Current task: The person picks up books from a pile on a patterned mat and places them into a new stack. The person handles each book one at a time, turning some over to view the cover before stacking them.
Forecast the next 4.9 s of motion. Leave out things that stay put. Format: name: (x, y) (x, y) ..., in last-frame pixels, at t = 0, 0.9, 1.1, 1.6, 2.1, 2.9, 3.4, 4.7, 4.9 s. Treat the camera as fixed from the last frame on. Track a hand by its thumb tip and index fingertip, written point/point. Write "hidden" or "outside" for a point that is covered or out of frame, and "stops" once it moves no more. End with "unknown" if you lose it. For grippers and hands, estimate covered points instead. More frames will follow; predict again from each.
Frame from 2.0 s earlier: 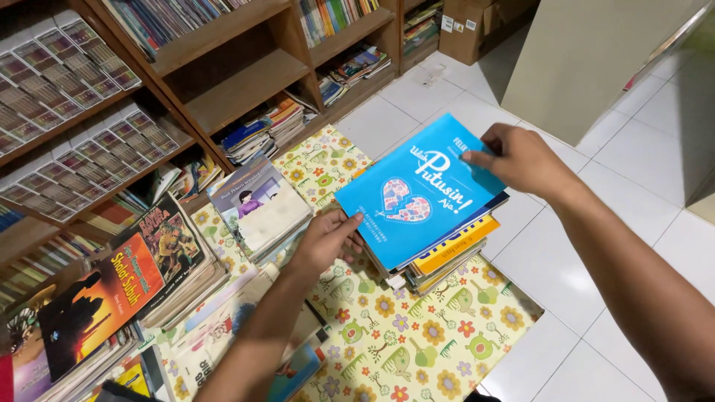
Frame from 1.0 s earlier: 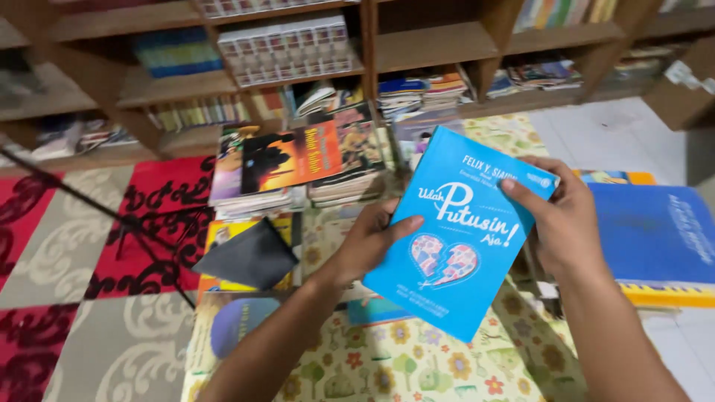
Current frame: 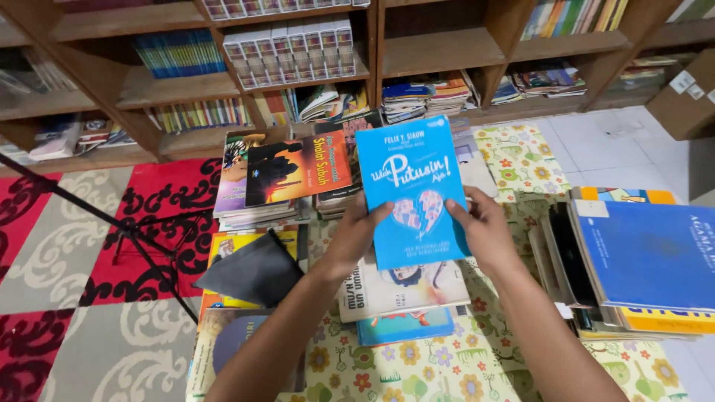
light blue 'Udah Putusin Aja!' book: (412, 191) (456, 142) (454, 146) (460, 144) (471, 156) stops
dark blue 'Agama Hindu' textbook: (650, 255) (650, 255) (650, 255) (650, 255) (650, 255) (650, 255) (626, 243) (524, 148) (469, 163)
left hand: (394, 204)/(381, 189) (457, 130)/(427, 142) (453, 141)/(416, 148) (412, 158)/(418, 158) (402, 161)/(394, 179) (604, 191)/(584, 205) (629, 215)/(619, 199) (510, 150)/(502, 135) (437, 170)/(438, 148)
right hand: (449, 203)/(448, 196) (479, 150)/(485, 140) (476, 154)/(483, 146) (486, 154)/(483, 157) (493, 168)/(496, 185) outside outside (592, 166)/(590, 155) (526, 167)/(524, 161)

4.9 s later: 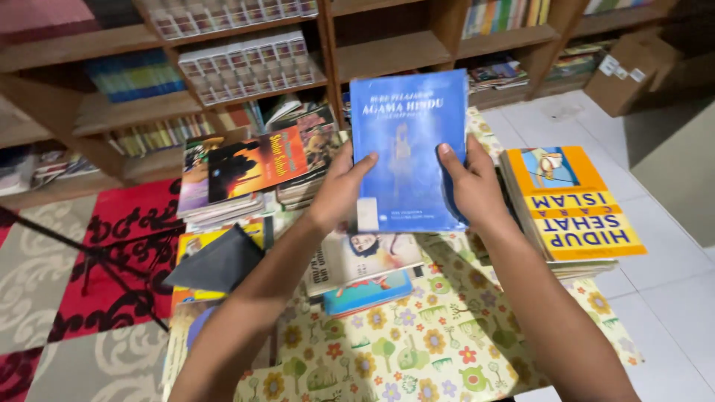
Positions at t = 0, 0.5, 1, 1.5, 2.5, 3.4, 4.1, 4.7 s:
dark blue 'Agama Hindu' textbook: (408, 152) (358, 226) (358, 233) (359, 236) (361, 239) (354, 244) (358, 241) (303, 230)
cream 'Mush'ab bin Umair' book: (364, 256) (364, 256) (364, 256) (364, 256) (364, 256) (364, 256) (400, 235) (384, 223)
left hand: (373, 157)/(373, 139) (327, 224)/(324, 215) (333, 227)/(313, 226) (328, 231)/(311, 222) (326, 230)/(312, 227) (313, 219)/(301, 213) (331, 208)/(322, 203) (257, 195)/(253, 191)
right hand: (444, 147)/(443, 142) (380, 214)/(386, 216) (378, 223)/(392, 218) (378, 227)/(391, 221) (387, 222)/(393, 224) (415, 213)/(413, 217) (397, 220)/(400, 216) (420, 199)/(418, 199)

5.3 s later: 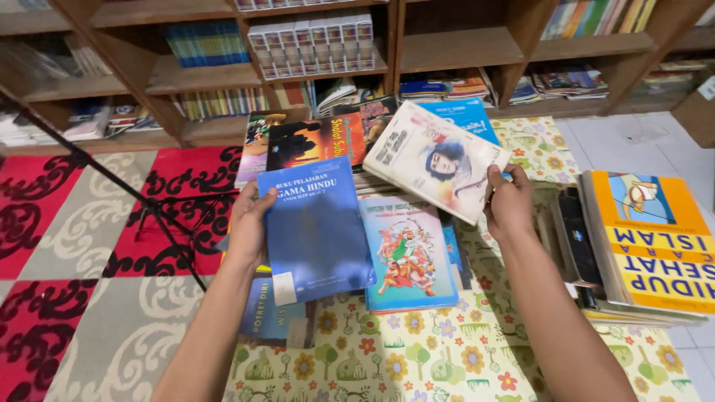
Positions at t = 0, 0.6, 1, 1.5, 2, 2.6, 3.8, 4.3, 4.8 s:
dark blue 'Agama Hindu' textbook: (316, 230) (307, 239) (378, 229) (408, 249) (410, 246) (361, 268) stops
cream 'Mush'ab bin Umair' book: (436, 161) (392, 145) (393, 145) (393, 145) (393, 145) (393, 145) (409, 178) (405, 237) (418, 212)
left hand: (272, 188)/(272, 184) (266, 199)/(265, 195) (336, 191)/(334, 188) (358, 229)/(361, 230) (361, 243)/(353, 245) (350, 217)/(336, 219) (354, 179)/(362, 177) (368, 198)/(380, 193) (375, 193)/(378, 196)
right hand: (497, 168)/(496, 168) (437, 166)/(437, 187) (420, 235)/(412, 223) (445, 211)/(448, 202) (445, 212)/(457, 200) (451, 188)/(455, 192) (467, 186)/(461, 175) (435, 217)/(435, 224) (444, 195)/(438, 202)

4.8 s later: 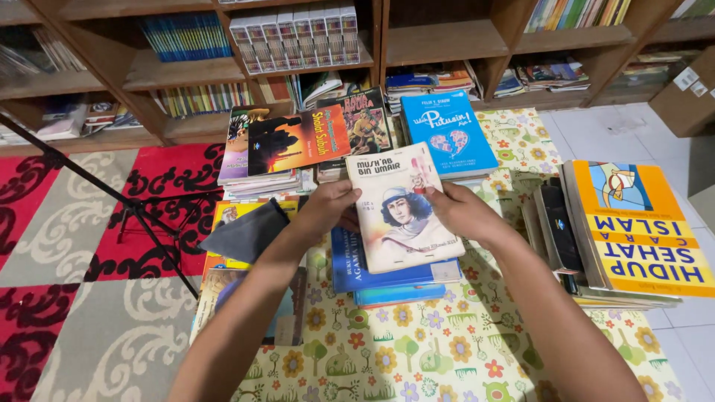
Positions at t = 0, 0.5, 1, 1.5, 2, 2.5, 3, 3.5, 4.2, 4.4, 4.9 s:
cream 'Mush'ab bin Umair' book: (403, 208) (399, 229) (399, 237) (399, 238) (398, 244) stops
left hand: (361, 190)/(364, 193) (360, 221)/(357, 219) (355, 225)/(352, 227) (360, 218)/(347, 233) (353, 204)/(342, 206) (361, 207)/(362, 188) (496, 204)/(488, 204) (606, 215)/(575, 200) (589, 225)/(593, 207) (585, 224)/(592, 206) (574, 230)/(582, 205)
right hand: (429, 190)/(424, 197) (432, 216)/(436, 218) (435, 226)/(442, 230) (428, 212)/(439, 223) (424, 197)/(435, 195) (424, 200)/(423, 181) (617, 211)/(615, 195) (690, 225)/(691, 227) (691, 229)/(698, 229) (693, 228)/(697, 228) (690, 225)/(691, 228)

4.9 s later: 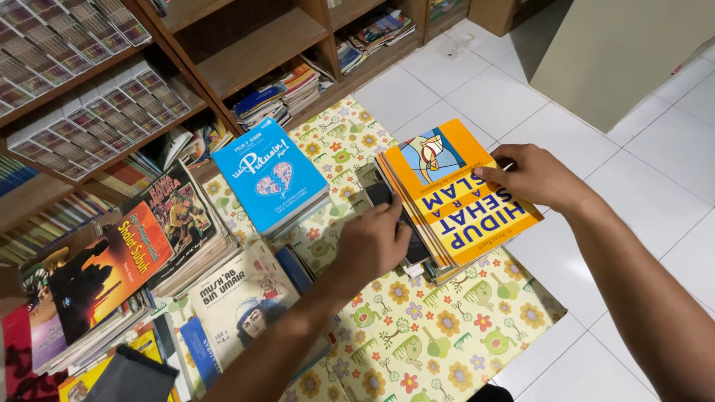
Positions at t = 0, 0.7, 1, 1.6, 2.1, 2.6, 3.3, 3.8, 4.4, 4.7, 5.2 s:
bunch of orange 'Hidup Sehat Cara Islam' books: (460, 193) (498, 187) (495, 168) (351, 203) (182, 250) (186, 268) (184, 277) (172, 290) (184, 282) (198, 280) (229, 283)
left hand: (398, 228)/(397, 198) (405, 229)/(404, 198) (397, 217)/(408, 203) (300, 248)/(307, 239) (173, 311)/(145, 281) (162, 324)/(133, 298) (144, 318)/(124, 304) (151, 315)/(155, 320) (149, 325)/(141, 319) (178, 320)/(165, 310) (196, 332)/(170, 299)
right hand: (481, 178)/(487, 175) (509, 159)/(528, 149) (516, 142)/(518, 135) (383, 176)/(379, 167) (203, 259)/(204, 227) (222, 273)/(204, 238) (209, 281)/(216, 260) (177, 303)/(170, 232) (213, 279)/(200, 249) (207, 279)/(199, 242) (225, 314)/(228, 265)

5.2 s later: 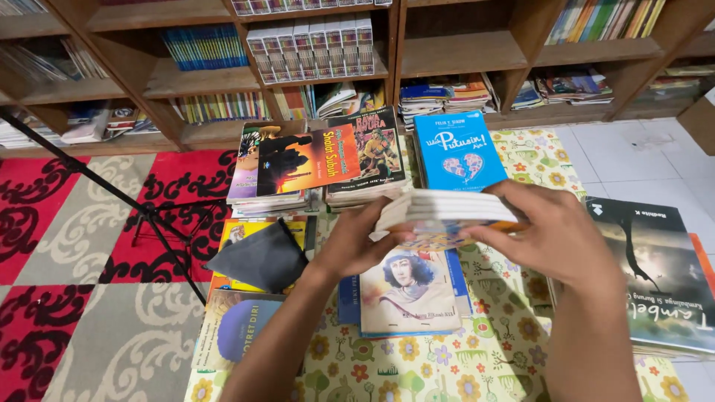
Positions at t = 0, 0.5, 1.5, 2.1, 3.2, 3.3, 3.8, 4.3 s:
bunch of orange 'Hidup Sehat Cara Islam' books: (445, 217) (455, 224) (413, 240) (407, 262) (414, 272) stops
left hand: (404, 238)/(398, 202) (407, 237)/(402, 205) (366, 218)/(360, 189) (361, 246)/(356, 224) (349, 213)/(352, 210) (361, 208)/(362, 212) (543, 234)/(524, 242) (614, 273)/(604, 263)
right hand: (464, 235)/(487, 199) (482, 241)/(490, 217) (451, 206)/(448, 192) (437, 233)/(439, 224) (473, 202)/(467, 201) (494, 208)/(489, 213) outside (714, 279)/outside

